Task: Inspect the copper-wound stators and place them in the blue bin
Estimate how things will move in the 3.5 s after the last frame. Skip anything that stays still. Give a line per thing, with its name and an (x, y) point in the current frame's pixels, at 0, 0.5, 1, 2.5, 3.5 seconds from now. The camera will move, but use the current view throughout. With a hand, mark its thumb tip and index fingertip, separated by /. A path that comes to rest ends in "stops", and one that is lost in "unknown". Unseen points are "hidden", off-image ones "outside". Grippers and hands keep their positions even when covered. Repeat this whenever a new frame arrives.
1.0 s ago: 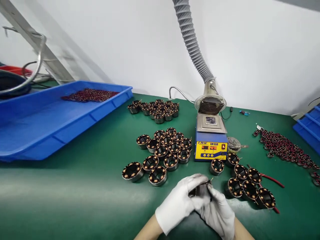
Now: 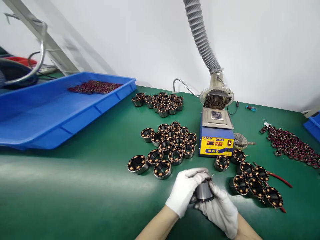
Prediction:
left hand: (206, 175)/(206, 171) (209, 189)/(209, 172) (209, 185)/(210, 179) (196, 172)/(195, 166) (201, 179)/(198, 171)
right hand: (210, 183)/(201, 182) (215, 178)/(201, 179) (214, 176)/(199, 180) (194, 199)/(202, 190) (194, 200)/(199, 185)

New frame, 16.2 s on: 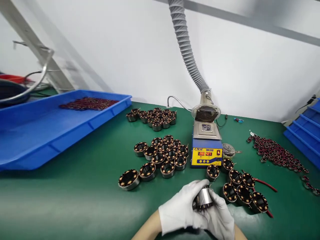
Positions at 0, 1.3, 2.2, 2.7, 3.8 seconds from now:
copper-wound stator: (203, 197) (199, 198) (195, 199) stops
left hand: (205, 222)/(210, 179) (194, 176)/(193, 177) (189, 171)/(191, 170) (188, 172)/(188, 168) (198, 186)/(195, 175)
right hand: (210, 191)/(200, 190) (205, 186)/(192, 191) (188, 205)/(194, 196) (188, 208)/(194, 194) (189, 205)/(194, 195)

